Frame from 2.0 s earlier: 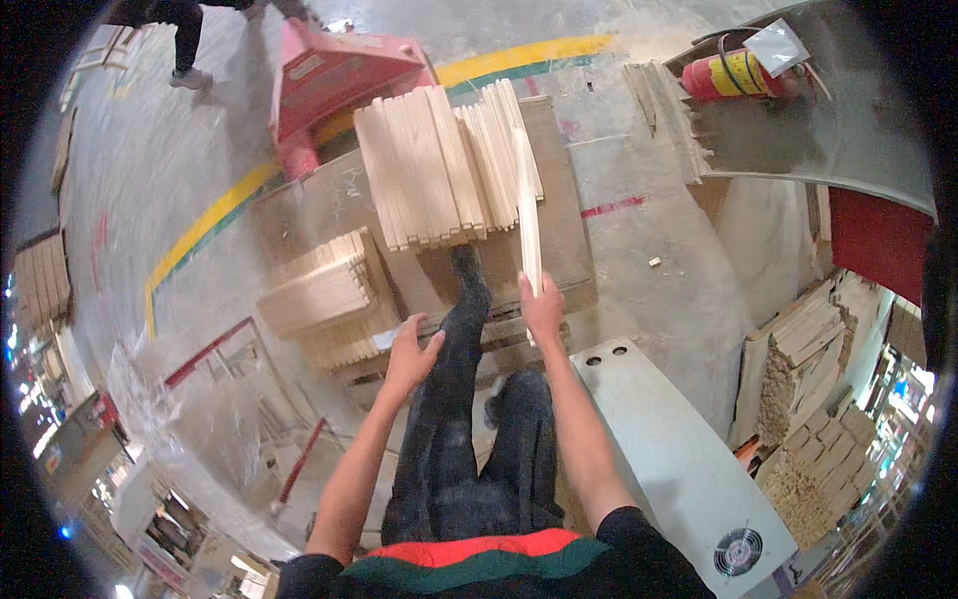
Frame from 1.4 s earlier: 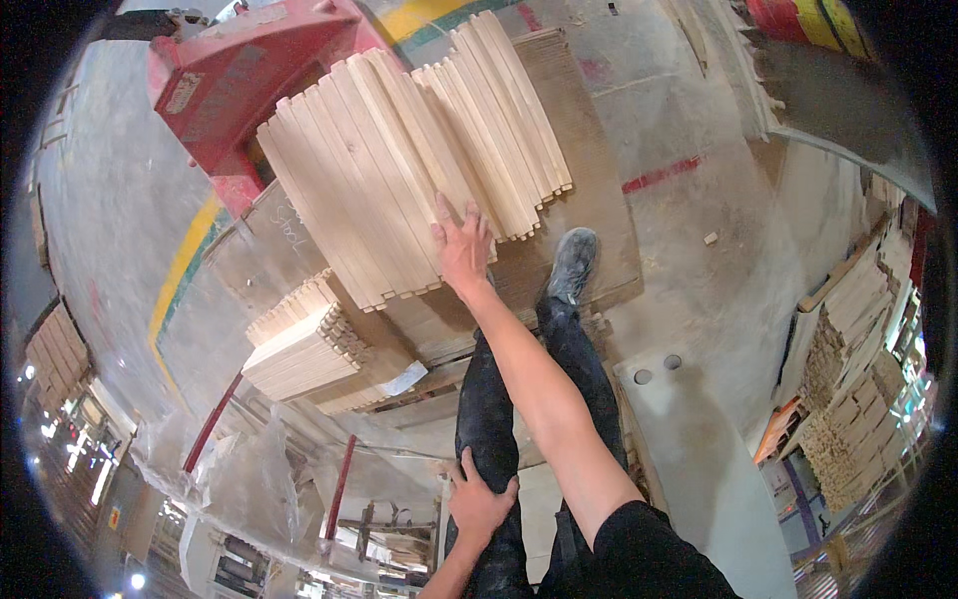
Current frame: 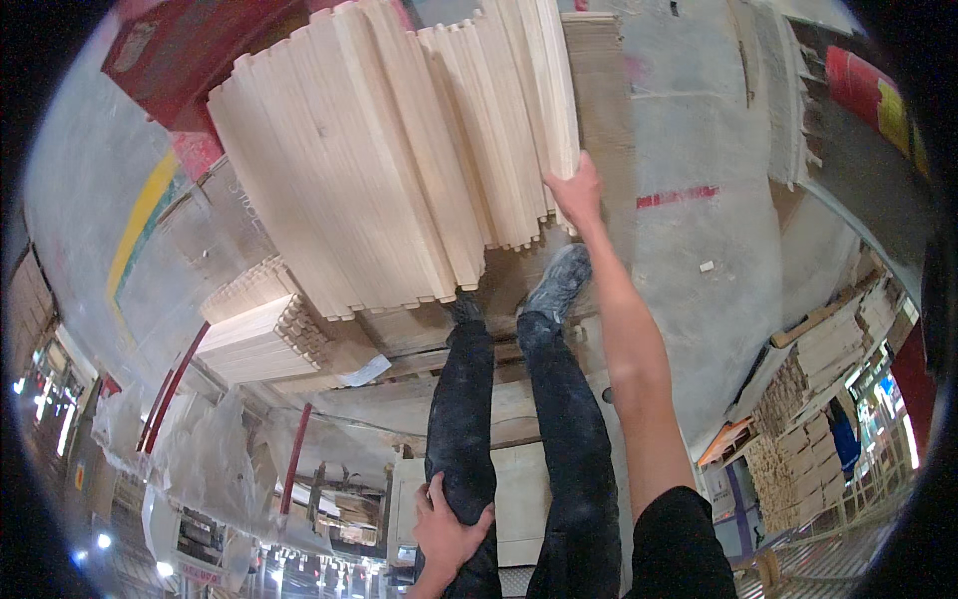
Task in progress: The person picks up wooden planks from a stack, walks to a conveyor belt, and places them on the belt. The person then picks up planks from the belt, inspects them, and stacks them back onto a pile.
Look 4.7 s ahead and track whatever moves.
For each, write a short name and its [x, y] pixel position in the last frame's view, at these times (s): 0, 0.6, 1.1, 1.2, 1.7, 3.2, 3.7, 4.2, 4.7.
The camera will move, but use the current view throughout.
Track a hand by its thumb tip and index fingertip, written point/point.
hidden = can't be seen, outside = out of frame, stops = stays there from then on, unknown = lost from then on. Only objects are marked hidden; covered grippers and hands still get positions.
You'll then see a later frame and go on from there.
light wooden plank: [557, 97] [383, 146] [392, 147] [390, 158] hidden hidden hidden hidden hidden
left hand: [492, 510]/[438, 477] [489, 509]/[435, 476] [488, 508]/[436, 476] [490, 509]/[438, 477] [509, 501]/[460, 470] [319, 531]/[327, 522] [184, 464]/[198, 456] [77, 426]/[83, 418] [65, 468]/[66, 464]
right hand: [544, 177]/[566, 162] [435, 252]/[457, 231] [417, 242]/[450, 196] [434, 227]/[475, 182] [518, 124]/[542, 116] [499, 436]/[549, 378] unknown

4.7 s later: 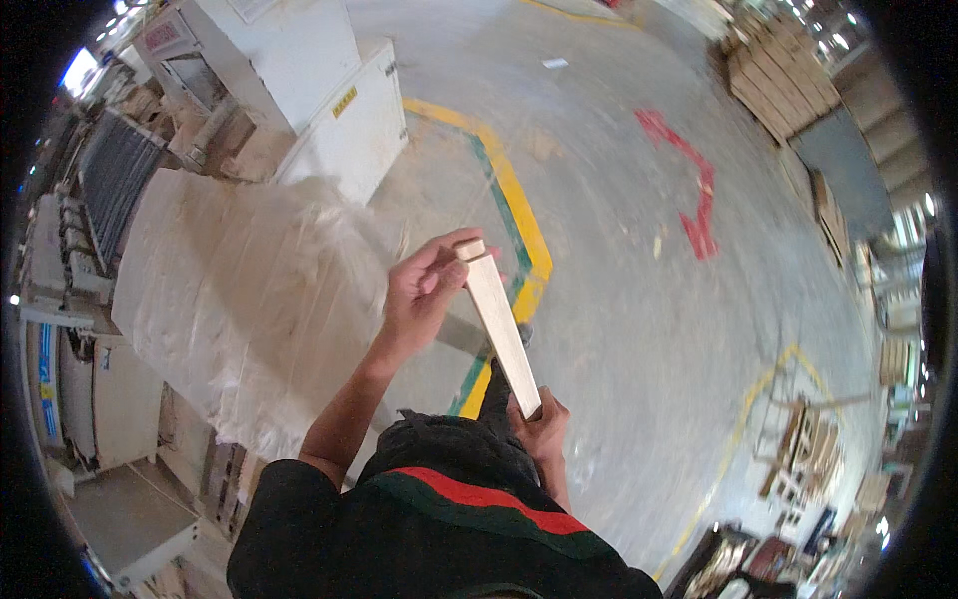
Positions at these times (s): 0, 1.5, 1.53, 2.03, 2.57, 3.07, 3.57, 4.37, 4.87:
curved wooden plank with tenon ends: [501, 326] outside outside outside outside outside outside outside [166, 23]
left hand: [459, 257]/[473, 230] outside outside outside outside outside outside outside/[190, 1] [157, 27]/[157, 29]
right hand: [512, 401]/[529, 403] outside outside outside outside outside outside outside [177, 15]/[177, 16]

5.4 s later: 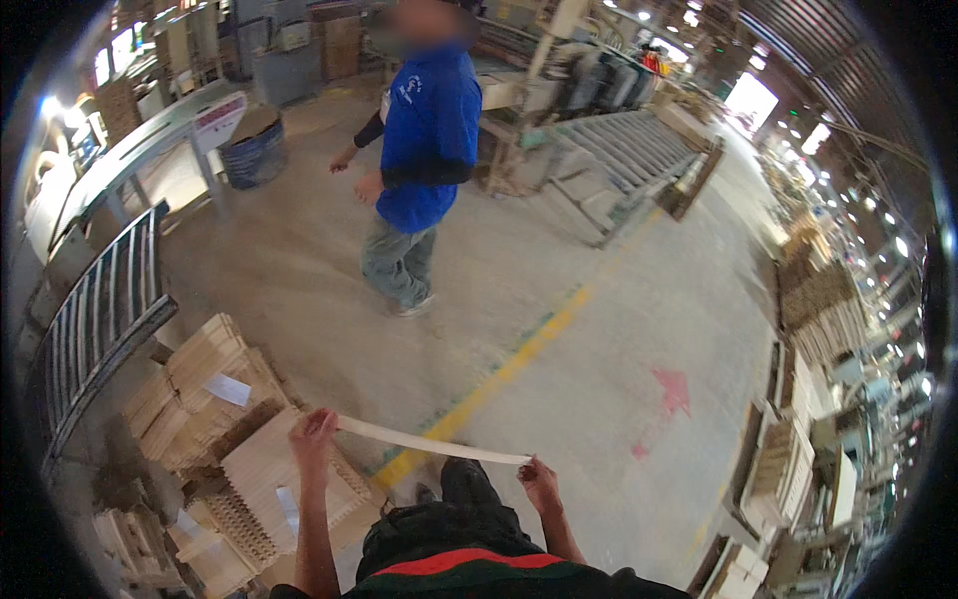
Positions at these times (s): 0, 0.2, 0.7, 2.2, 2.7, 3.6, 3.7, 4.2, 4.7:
curved wooden plank with tenon ends: [431, 445] [412, 365] [336, 246] [127, 188] [133, 169] [151, 114] [142, 116] [132, 145] [144, 145]
left hand: [332, 416]/[329, 412] [322, 347]/[320, 346] [271, 279]/[275, 287] [100, 209]/[97, 221] [110, 191]/[108, 198] [151, 128]/[150, 119] [143, 130]/[143, 121] [132, 143]/[135, 146] [133, 151]/[132, 151]
right hand: [537, 459]/[527, 459] [510, 373]/[502, 373] [399, 203]/[403, 209] [166, 157]/[168, 160] [167, 139]/[168, 142] [150, 106]/[153, 105] [140, 106]/[143, 104] [149, 135]/[152, 131] [167, 132]/[170, 125]

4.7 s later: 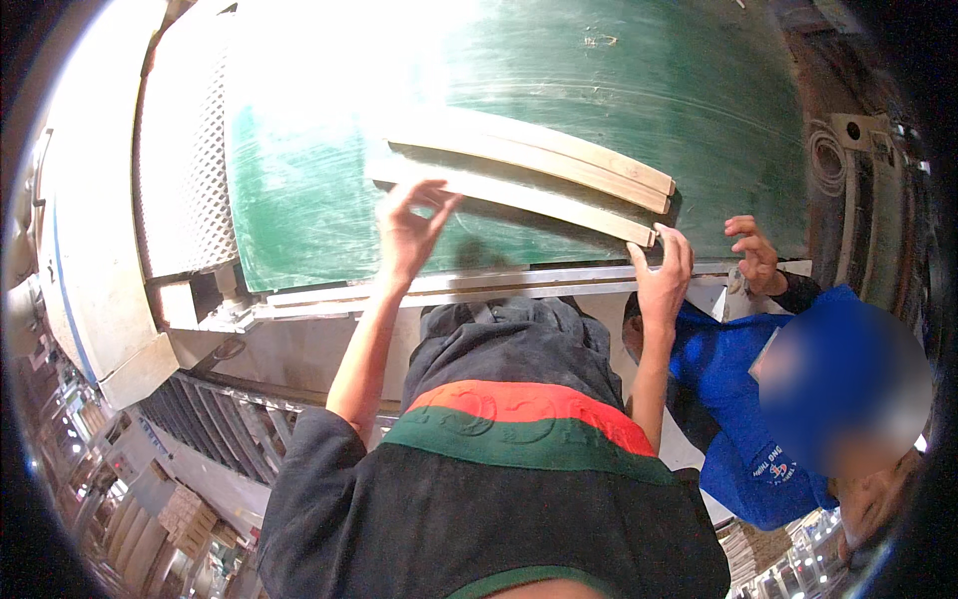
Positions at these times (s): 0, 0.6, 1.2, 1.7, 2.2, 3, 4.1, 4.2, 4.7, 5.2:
curved wooden plank with tenon ends: [516, 196] [521, 174] [523, 174] [505, 171] [492, 165] [505, 177] [520, 171] [520, 177] [576, 217] [529, 213]
curved wooden plank with tenon ends: [531, 157] [523, 152] [523, 152] [503, 149] [500, 141] [528, 148] [529, 148] [531, 152] [568, 165] [534, 171]
left hand: [457, 201]/[443, 179] [419, 167]/[370, 128] [419, 168]/[362, 129] [401, 170]/[355, 138] [344, 172]/[318, 147] [311, 166]/[305, 157] [383, 169]/[371, 112] [367, 168]/[363, 124] [427, 290]/[390, 243] [435, 329]/[430, 273]
right hand: [636, 247]/[661, 226] [660, 235]/[670, 221] [659, 239]/[676, 208] [654, 231]/[668, 199] [621, 219]/[645, 193] [623, 219]/[632, 208] [615, 213]/[639, 177] [620, 214]/[644, 173] [686, 230]/[724, 89] [616, 215]/[664, 80]

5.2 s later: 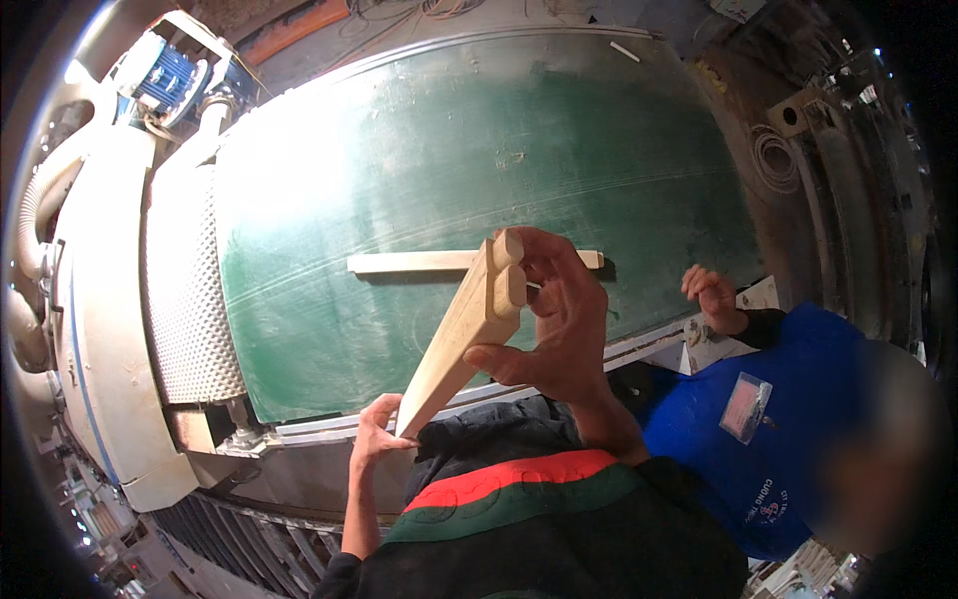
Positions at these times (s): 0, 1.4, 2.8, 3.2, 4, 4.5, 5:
curved wooden plank with tenon ends: [461, 347] [471, 313] [500, 331] [491, 355] [478, 353] [489, 343] [511, 343]
curved wooden plank with tenon ends: [452, 317] [439, 310] [454, 323] [448, 342] [456, 340] [481, 326] [507, 325]
left hand: [419, 447]/[409, 400] [380, 432]/[436, 431] [407, 374]/[372, 331] [397, 404]/[363, 357] [385, 396]/[363, 368] [443, 380]/[417, 329] [472, 366]/[471, 325]
right hand: [469, 365]/[502, 236] [461, 232]/[466, 183] [588, 292]/[584, 291] [608, 294]/[600, 296] [582, 308]/[575, 315] [564, 321]/[566, 335] [606, 319]/[614, 299]

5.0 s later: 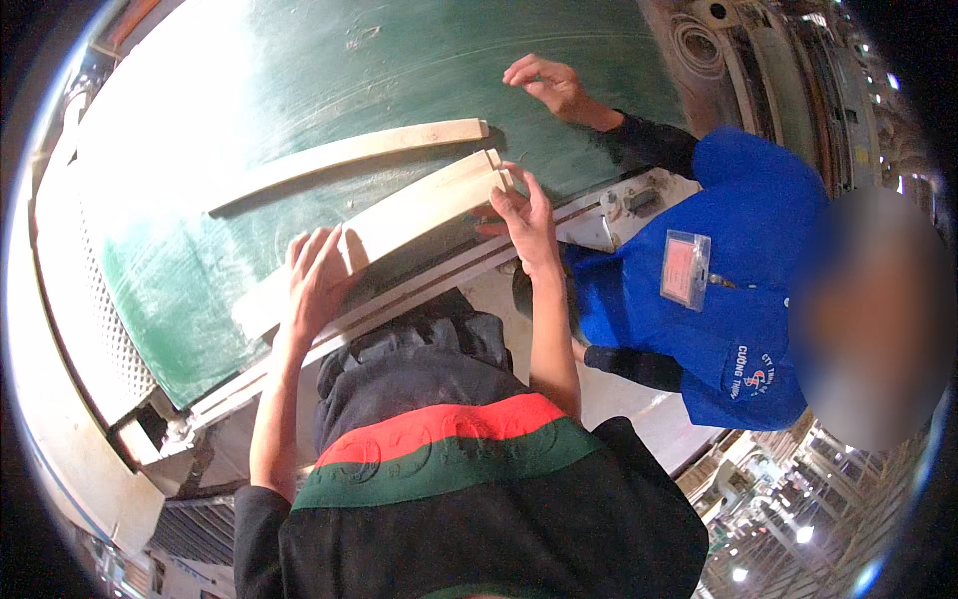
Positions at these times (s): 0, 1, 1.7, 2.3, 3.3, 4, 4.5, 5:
curved wooden plank with tenon ends: [386, 240] [382, 166] [299, 9] outside outside [231, 51] [241, 99] [316, 97]
curved wooden plank with tenon ends: [374, 219] [338, 141] [189, 46] [143, 33] [145, 46] [133, 104] [206, 129] [267, 127]
left hand: [352, 277]/[337, 229] [329, 281]/[299, 214] [313, 188]/[306, 144] [289, 176]/[283, 121] [293, 207]/[282, 153] [311, 223]/[307, 180] [134, 45]/[173, 24] outside/[247, 4]
right hand: [495, 191]/[504, 168] [408, 41]/[422, 23] unknown

